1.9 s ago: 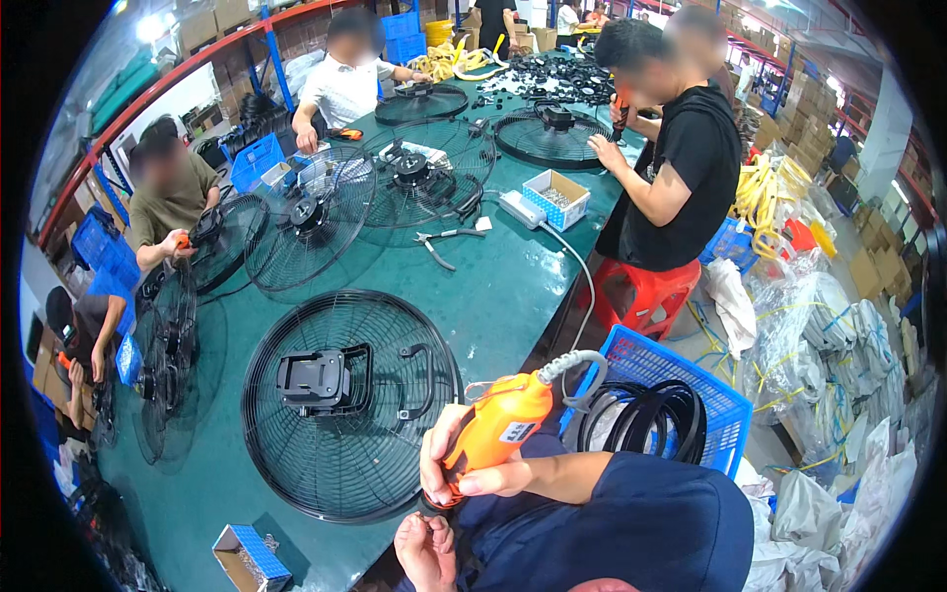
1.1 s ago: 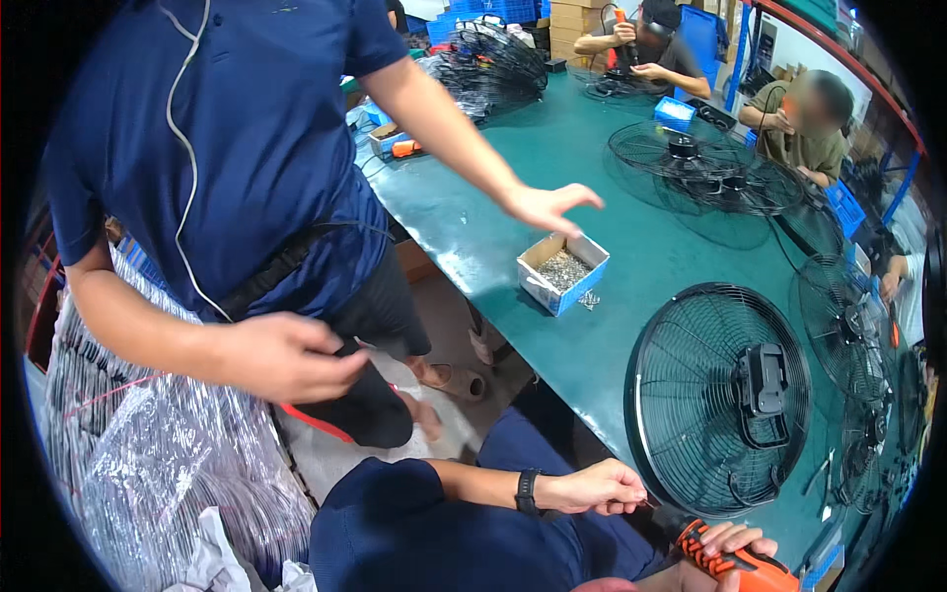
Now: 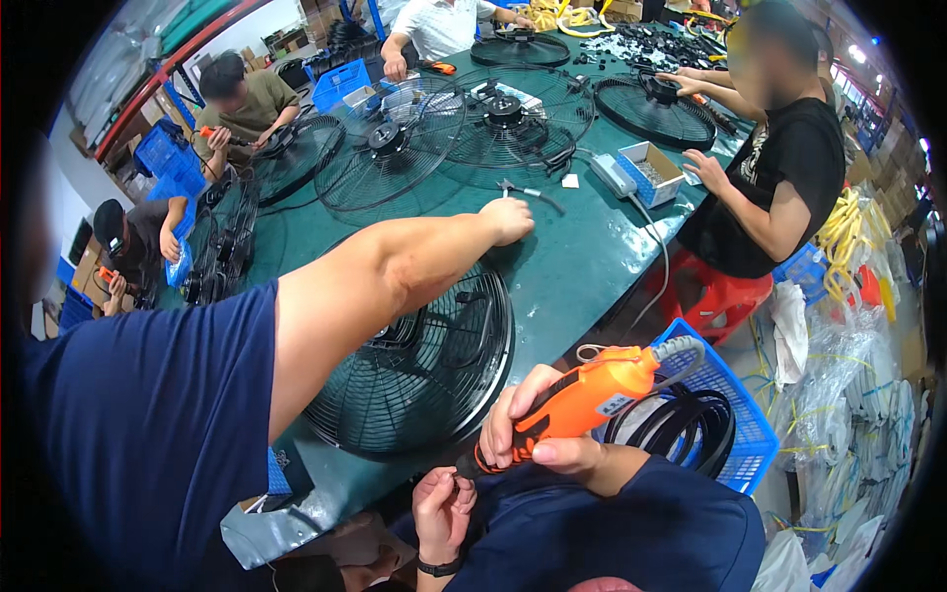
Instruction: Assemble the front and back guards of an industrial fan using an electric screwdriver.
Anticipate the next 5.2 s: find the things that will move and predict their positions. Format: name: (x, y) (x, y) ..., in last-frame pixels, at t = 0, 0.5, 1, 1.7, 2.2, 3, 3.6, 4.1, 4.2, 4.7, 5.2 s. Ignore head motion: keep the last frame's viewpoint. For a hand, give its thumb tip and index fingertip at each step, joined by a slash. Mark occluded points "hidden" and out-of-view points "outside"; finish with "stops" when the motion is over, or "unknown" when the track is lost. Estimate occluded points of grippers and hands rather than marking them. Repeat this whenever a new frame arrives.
orange electric screwdriver: (565, 410) (591, 406) (580, 424) (498, 478) (489, 467) (441, 478) (442, 489) (430, 471) (428, 469) (415, 462) (417, 469)
left hand: (444, 477)/(454, 470) (452, 469)/(465, 462) (445, 474)/(453, 472) (452, 453)/(467, 456) (445, 448)/(461, 446) (441, 471)/(424, 436) (448, 473)/(431, 436) (449, 465)/(431, 432) (448, 465)/(431, 433) (446, 464)/(430, 435) (446, 465)/(430, 441)
right hand: (544, 451)/(524, 408) (561, 455)/(542, 408) (544, 474)/(526, 424) (497, 506)/(478, 452) (457, 492)/(433, 448) (398, 481)/(397, 456) (397, 488)/(392, 467) (389, 478)/(382, 459) (389, 476)/(381, 458) stops

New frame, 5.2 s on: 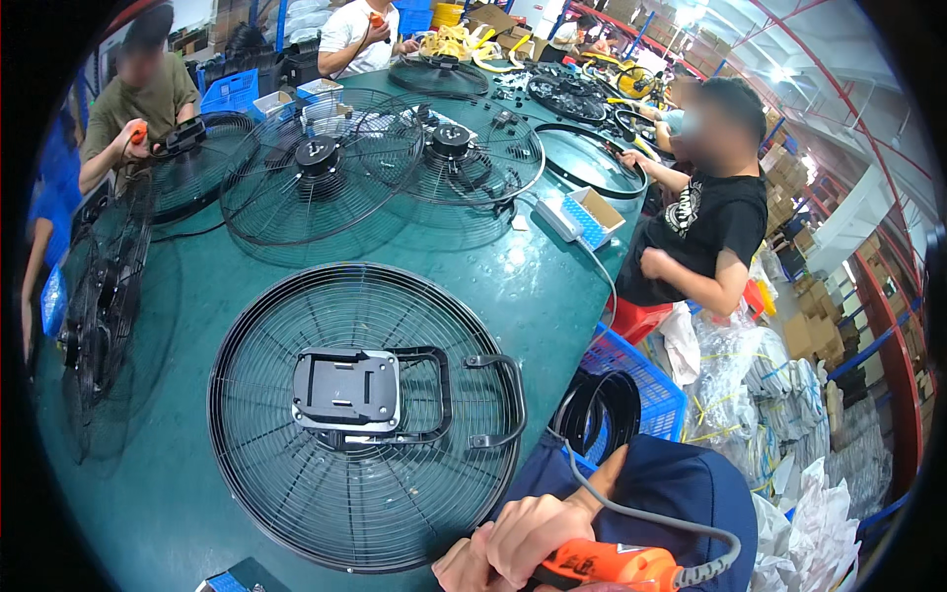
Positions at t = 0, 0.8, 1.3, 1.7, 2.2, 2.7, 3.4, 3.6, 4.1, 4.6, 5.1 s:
orange electric screwdriver: (595, 565) (592, 401) (545, 391) (577, 417) (550, 435) (527, 412) (642, 435) (658, 451) (673, 440) (678, 453) (681, 461)
left hand: (508, 548)/(477, 531) (461, 552)/(437, 548) (477, 547)/(476, 538) (423, 555)/(450, 580) (424, 542)/(442, 573) (475, 546)/(472, 537) (494, 529)/(499, 534) (495, 531)/(501, 531) (508, 525)/(512, 533) (532, 540)/(542, 560) (528, 545)/(533, 552)
right hand: (559, 585)/(529, 575) (598, 393)/(571, 382) (534, 400)/(520, 388) (572, 442)/(554, 432) (546, 461)/(530, 451) (517, 440)/(506, 428) (641, 466)/(621, 446) (655, 492)/(640, 462) (671, 479)/(656, 445) (673, 493)/(662, 462) (676, 498)/(666, 467)

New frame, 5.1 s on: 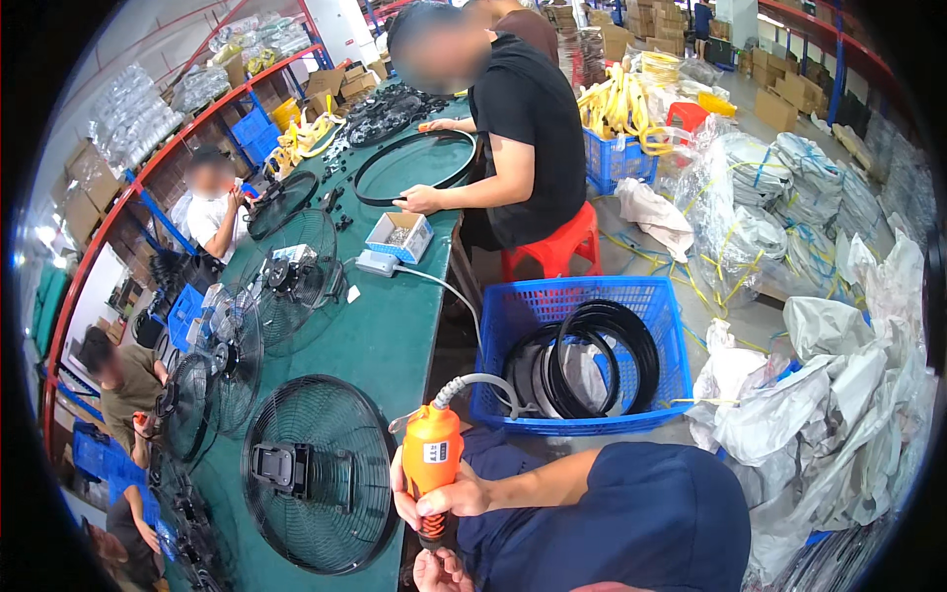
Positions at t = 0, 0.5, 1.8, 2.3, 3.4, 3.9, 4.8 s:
orange electric screwdriver: (432, 471) (413, 476) (416, 471) (427, 431) (363, 488) (336, 480) (330, 476)
left hand: (420, 552)/(435, 556) (420, 555)/(435, 556) (416, 549)/(432, 550) (420, 531)/(433, 524) (401, 489)/(405, 482) (397, 489)/(408, 488) (411, 553)/(414, 542)
right hand: (423, 512)/(397, 485) (408, 515)/(382, 492) (407, 513)/(383, 488) (419, 472)/(396, 453) (383, 507)/(347, 473) (337, 503)/(328, 469) (335, 511)/(320, 480)

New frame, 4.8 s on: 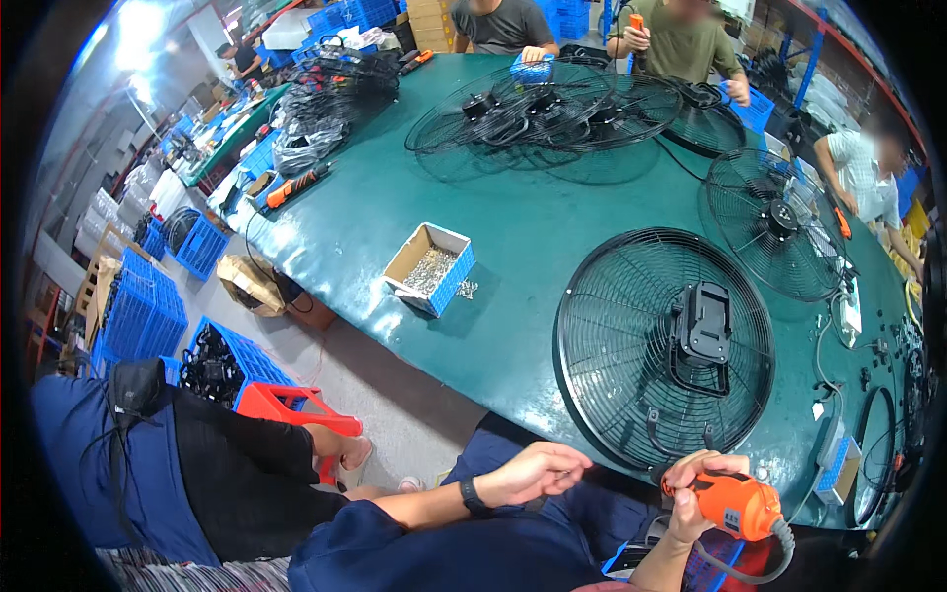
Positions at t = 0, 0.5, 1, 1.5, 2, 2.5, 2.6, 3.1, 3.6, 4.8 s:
orange electric screwdriver: (722, 500) (740, 479) (747, 477) (731, 472) (738, 472) (749, 484) (748, 486) (732, 486) (739, 489) (730, 513)
left hand: (572, 463)/(583, 468) (409, 530)/(411, 536) (386, 489)/(391, 497) (406, 511)/(414, 519) (401, 513)/(414, 519) (413, 481)/(412, 508) (414, 480)/(412, 509) (420, 485)/(414, 505) (417, 511)/(410, 517) (639, 481)/(649, 469)
right hand: (682, 486)/(715, 461) (716, 478)/(739, 438) (717, 480)/(750, 438) (714, 476)/(740, 429) (731, 485)/(746, 438) (741, 486)/(760, 441) (743, 488)/(762, 441) (734, 494)/(749, 447) (714, 487)/(745, 453) (695, 503)/(733, 479)

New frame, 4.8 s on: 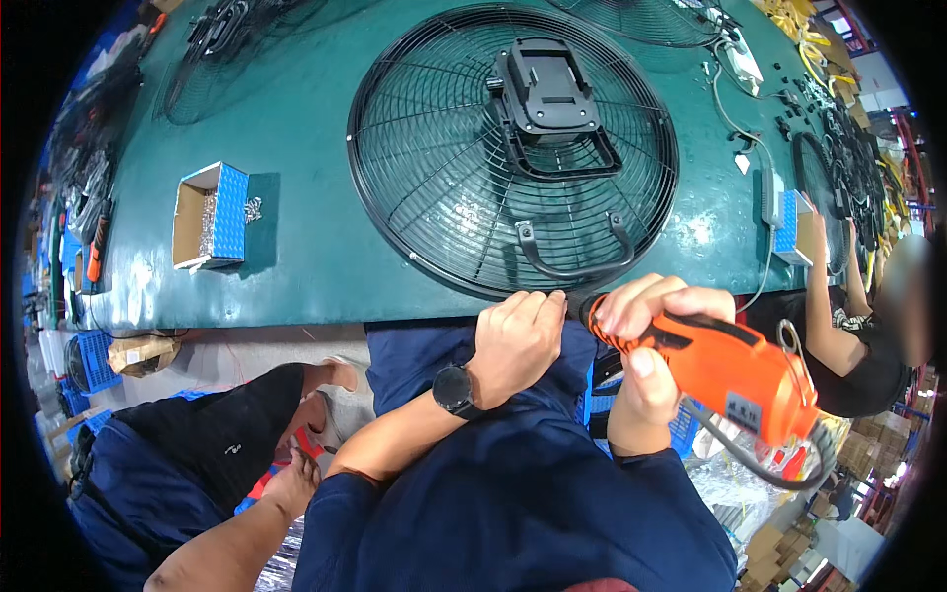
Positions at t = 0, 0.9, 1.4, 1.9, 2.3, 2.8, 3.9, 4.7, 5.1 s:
orange electric screwdriver: (698, 360) (658, 407) (651, 383) (680, 328) (693, 337) (750, 258) (763, 246) (758, 241) (747, 211)
black round fan guard assembly: (513, 151) (513, 151) (513, 151) (513, 151) (513, 151) (514, 145) (500, 114) (487, 167) (471, 171)
left hand: (555, 314)/(560, 297) (558, 318)/(563, 302) (562, 316)/(557, 309) (560, 327)/(547, 324) (544, 329)/(537, 310) (564, 281)/(583, 281) (484, 148)/(492, 181) (326, 195)/(329, 226) (432, 322)/(398, 331)
right hand: (635, 358)/(682, 302) (600, 417)/(667, 370) (594, 403)/(653, 349) (628, 338)/(663, 285) (646, 338)/(681, 280) (745, 242)/(765, 229) (745, 233)/(755, 215) (742, 221)/(752, 207) (729, 194)/(744, 184)

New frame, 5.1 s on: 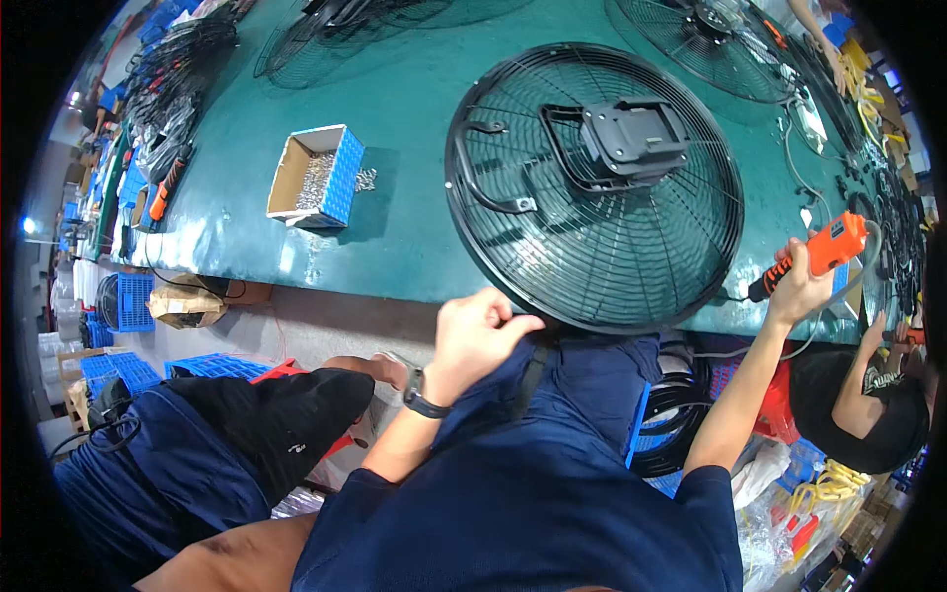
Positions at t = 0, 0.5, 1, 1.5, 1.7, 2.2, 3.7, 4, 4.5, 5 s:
orange electric screwdriver: (811, 258) (809, 264) (813, 281) (807, 286) (808, 298) (810, 308) (738, 421) (717, 434) (698, 433) (684, 437)
black round fan guard assembly: (595, 188) (589, 169) (596, 170) (607, 175) (610, 175) (613, 174) (603, 177) stops
left hand: (536, 320)/(501, 324) (547, 313)/(511, 307) (546, 312)/(510, 306) (544, 307)/(511, 306) (541, 307)/(507, 306) (537, 306)/(509, 306) (502, 319)/(513, 327) (517, 321)/(531, 329) (519, 317)/(534, 329) (527, 320)/(535, 325)
right hand: (799, 241)/(810, 234) (796, 247)/(811, 243) (805, 268)/(817, 260) (795, 272)/(813, 262) (798, 281)/(816, 272) (800, 291)/(819, 284) (699, 447)/(738, 390) (684, 457)/(725, 399) (662, 455)/(707, 396) (635, 449)/(693, 398)

